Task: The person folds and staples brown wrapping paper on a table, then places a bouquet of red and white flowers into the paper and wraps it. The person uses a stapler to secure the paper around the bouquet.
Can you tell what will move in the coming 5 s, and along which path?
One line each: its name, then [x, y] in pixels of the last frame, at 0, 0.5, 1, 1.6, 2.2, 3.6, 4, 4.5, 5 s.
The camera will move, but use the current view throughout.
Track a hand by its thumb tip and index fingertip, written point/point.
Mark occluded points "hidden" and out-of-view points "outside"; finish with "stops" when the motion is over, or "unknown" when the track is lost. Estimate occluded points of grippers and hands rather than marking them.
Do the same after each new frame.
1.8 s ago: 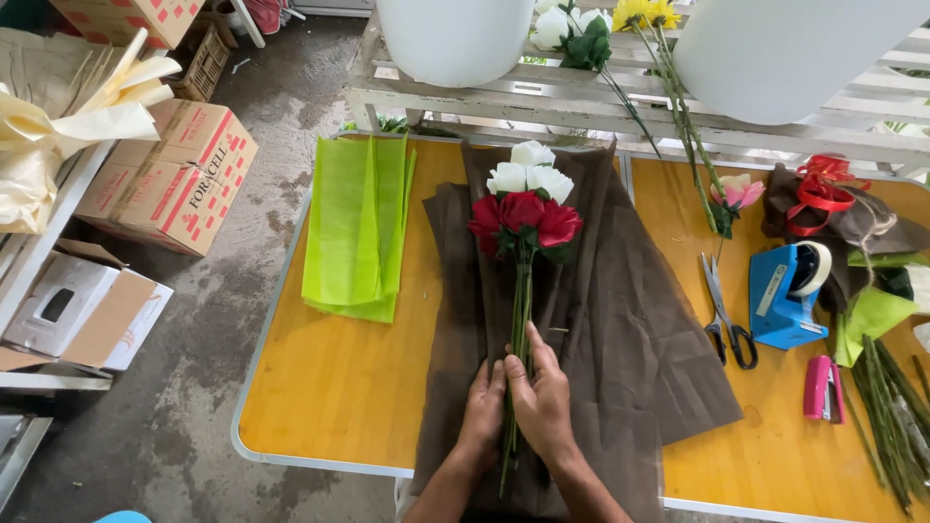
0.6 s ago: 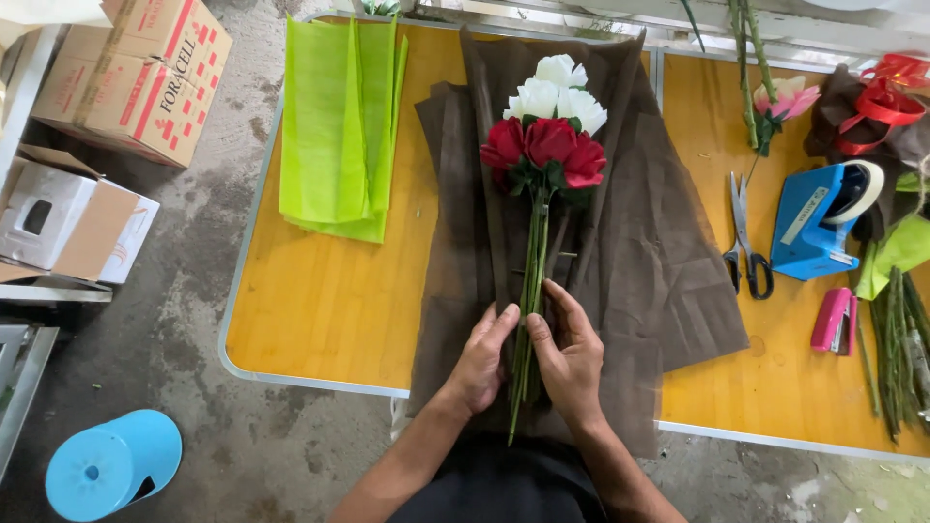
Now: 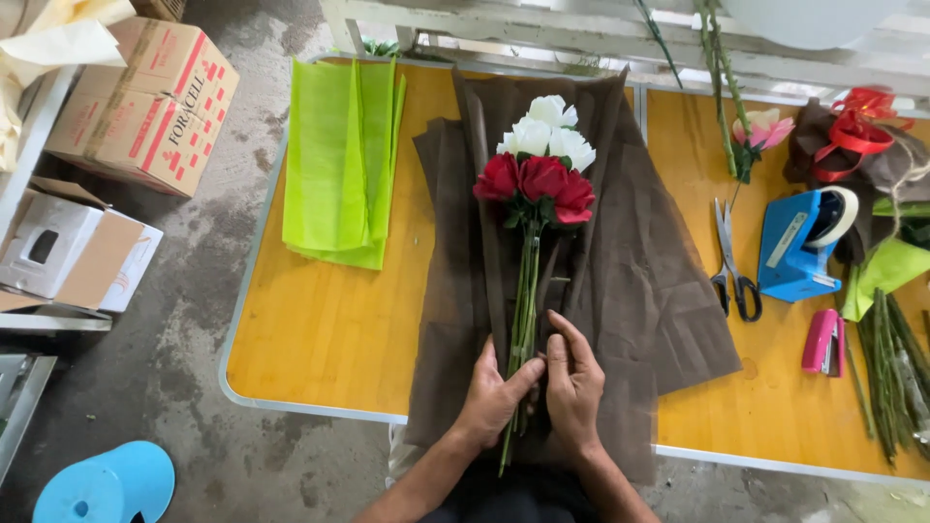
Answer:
red and white rose bouquet: [535, 211] [537, 167] [483, 112] [466, 51] [419, 102] [394, 239] [394, 234] [479, 197] [463, 200]
folded brown wrapping paper cone: [552, 254] outside outside outside outside [396, 275] [403, 274] [389, 243] [388, 247]
left hand: [542, 360]/[530, 335] [525, 362]/[508, 300] [501, 265]/[495, 241] [483, 236]/[474, 215] [516, 284]/[498, 263] [298, 249]/[312, 230] [315, 250]/[324, 238] [359, 281]/[365, 266] [373, 260]/[368, 268]
right hand: [553, 340]/[553, 314] [532, 296]/[539, 252] [500, 211]/[496, 194] [490, 243]/[500, 207] [493, 300]/[514, 255] [488, 359]/[494, 317] [474, 339]/[482, 302] [501, 343]/[505, 328] [501, 345]/[499, 345]

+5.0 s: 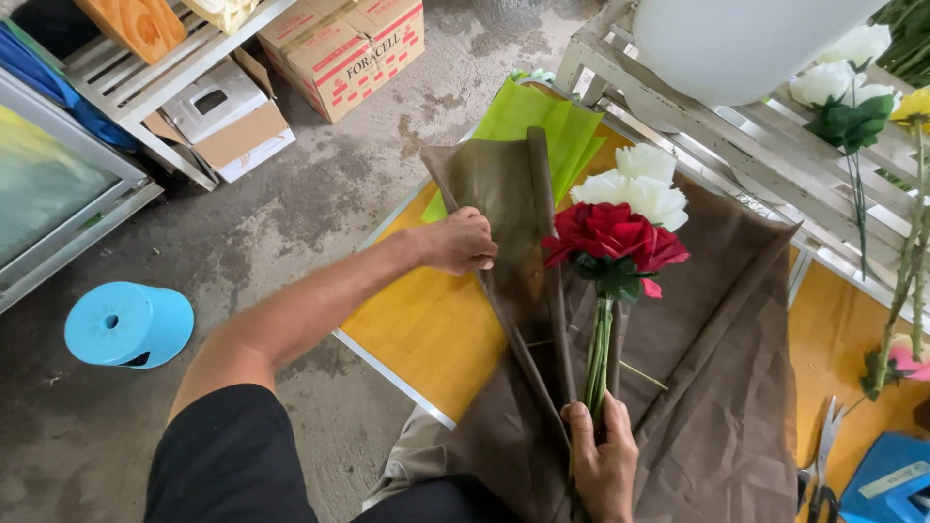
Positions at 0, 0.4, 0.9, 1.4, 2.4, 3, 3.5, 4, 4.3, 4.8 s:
red and white rose bouquet: [615, 261] [545, 238] [564, 244] [567, 233] [525, 235] [531, 234] [520, 227] [523, 250] [526, 245] [610, 226]
folded brown wrapping paper cone: [517, 261] [519, 283] [523, 279] [529, 275] [516, 272] [522, 275] [521, 283] [523, 295] [520, 288] [575, 275]
left hand: [491, 264]/[480, 268] [498, 261]/[484, 264] [441, 196]/[447, 194] [457, 181]/[452, 186] [459, 179]/[451, 178] [491, 297]/[501, 293] [500, 300]/[507, 296] [497, 297]/[507, 291] [514, 368]/[504, 347] [603, 414]/[603, 374]
right hand: [580, 407]/[573, 405] [552, 376]/[557, 358] [558, 380]/[555, 368] [565, 375]/[561, 361] [541, 368]/[559, 329] [550, 372]/[566, 335] [548, 371]/[561, 334] [545, 394]/[564, 349] [550, 394]/[569, 345] [576, 405]/[619, 381]

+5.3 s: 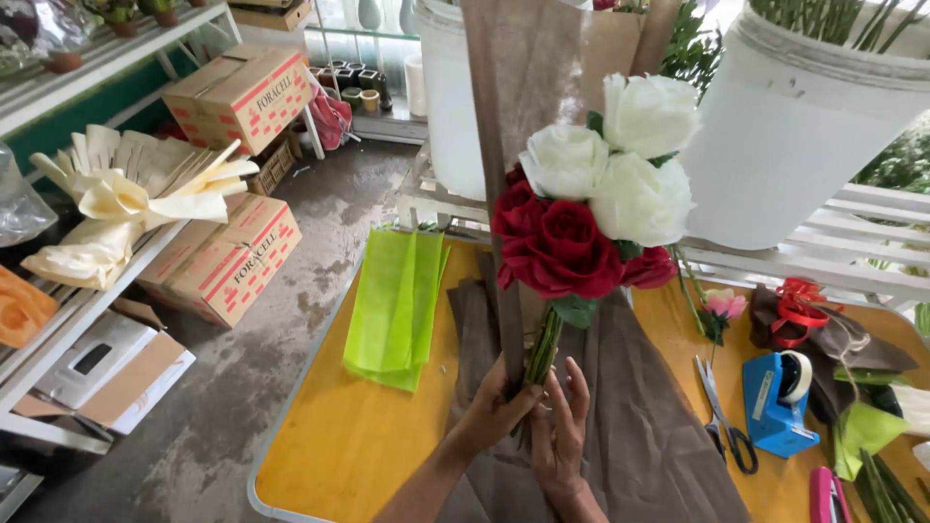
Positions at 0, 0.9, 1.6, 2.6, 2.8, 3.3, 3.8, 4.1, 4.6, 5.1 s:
red and white rose bouquet: [578, 247] [584, 296] [549, 276] [576, 265] [556, 267] [553, 271] [503, 270] [473, 286] [483, 287] [506, 297]
folded brown wrapping paper cone: [538, 109] [576, 147] [527, 136] [509, 188] [486, 179] [472, 202] [403, 195] [368, 196] [382, 197] [404, 198]
folded brown wrapping paper cone: [599, 356] [599, 356] [599, 356] [599, 356] [599, 356] [599, 356] [552, 392] [556, 390] [557, 391] [569, 410]
left hand: [541, 387]/[548, 349] [535, 384]/[536, 370] [533, 371]/[534, 351] [518, 362]/[521, 334] [522, 366]/[518, 344] [526, 368]/[518, 358] [504, 375]/[500, 362] [497, 399]/[496, 383] [503, 409]/[501, 392] [507, 414]/[500, 392]
right hand: [542, 410]/[552, 377] [554, 348]/[551, 342] [549, 349]/[560, 322] [521, 350]/[531, 338] [517, 351]/[527, 341] [567, 369]/[573, 360] [575, 465]/[589, 458] [590, 450]/[598, 443] [593, 469]/[612, 442] [565, 394]/[554, 384]

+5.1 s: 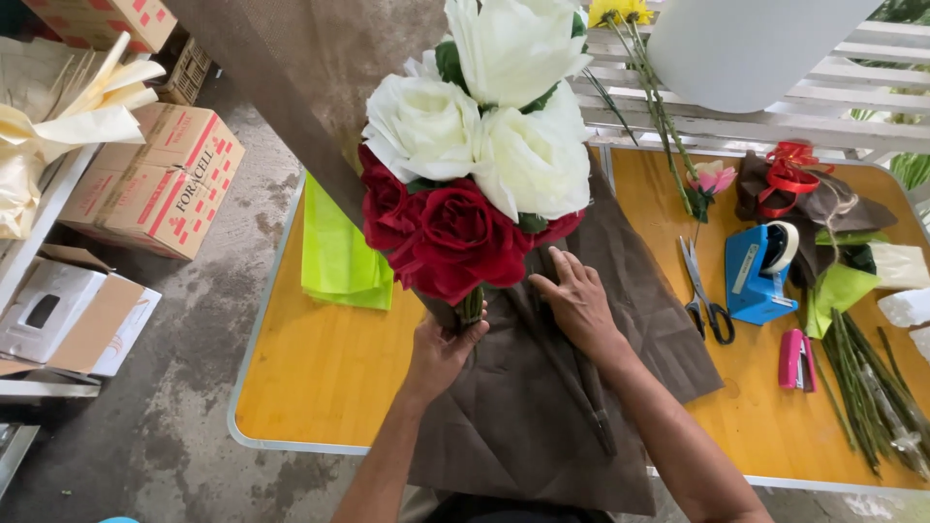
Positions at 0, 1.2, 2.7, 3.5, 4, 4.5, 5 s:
red and white rose bouquet: [472, 196] [475, 218] [508, 207] [450, 196] [363, 201] [401, 201] [411, 235]
folded brown wrapping paper cone: [327, 80] [337, 106] [374, 77] [340, 124] [361, 282] [404, 275] [408, 284]
folded brown wrapping paper cone: [549, 305] [566, 307] [597, 289] [572, 283] [540, 284] [551, 284] [546, 264]
short green stem cutting: hidden [616, 251] [655, 288] stops
left hand: [485, 323]/[476, 301] [496, 327]/[490, 310] [500, 334]/[498, 316] [467, 351]/[468, 339] [451, 355]/[458, 353] [478, 362]/[481, 354] [457, 354]/[456, 352]
right hand: [545, 291]/[534, 282] [608, 276]/[610, 266] [617, 375]/[612, 348] [583, 392]/[581, 370] [600, 403]/[550, 390] [559, 367]/[563, 377] [544, 366]/[543, 366]

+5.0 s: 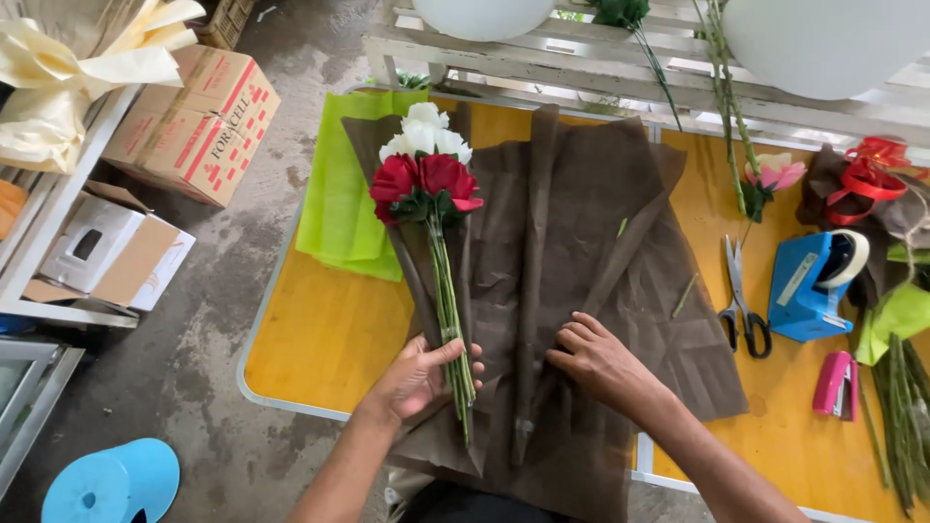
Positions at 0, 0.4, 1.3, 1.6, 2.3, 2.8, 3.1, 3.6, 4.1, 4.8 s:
left hand: [464, 342]/[463, 339] [468, 341]/[446, 334] [589, 334]/[579, 310] [600, 337]/[574, 313] [584, 332]/[577, 324] [586, 338]/[583, 328] [583, 339]/[576, 325] [562, 336]/[565, 330] [561, 371]/[555, 349] [558, 368]/[551, 352]
right hand: [555, 361]/[554, 360] [552, 389]/[547, 361] [606, 299]/[584, 288] [621, 304]/[604, 286] [616, 282]/[615, 277] [615, 294]/[610, 284] [616, 294]/[607, 282] [610, 288]/[597, 281] [606, 292]/[597, 276] [599, 297]/[586, 285]

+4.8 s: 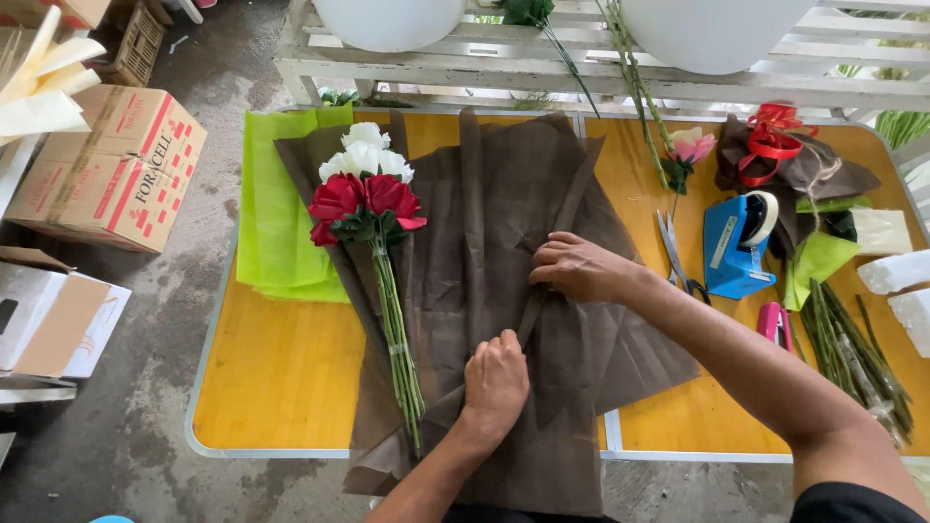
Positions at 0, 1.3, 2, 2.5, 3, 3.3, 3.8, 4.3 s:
folded brown wrapping paper cone: [509, 254] [511, 256] [509, 256] [523, 257] [528, 253] [521, 257] [519, 254] [523, 261]
left hand: [519, 363]/[510, 348] [522, 358]/[511, 344] [512, 353]/[504, 350] [510, 325]/[508, 300] [475, 294]/[473, 242] [477, 298]/[477, 261] [507, 360]/[500, 357] [510, 362]/[499, 359]
right hand: [547, 288]/[533, 278] [531, 323]/[533, 305] [509, 303]/[532, 297] [541, 337]/[529, 331] [531, 327]/[525, 328] [516, 326]/[519, 327] [566, 268]/[566, 259] [589, 234]/[571, 220]

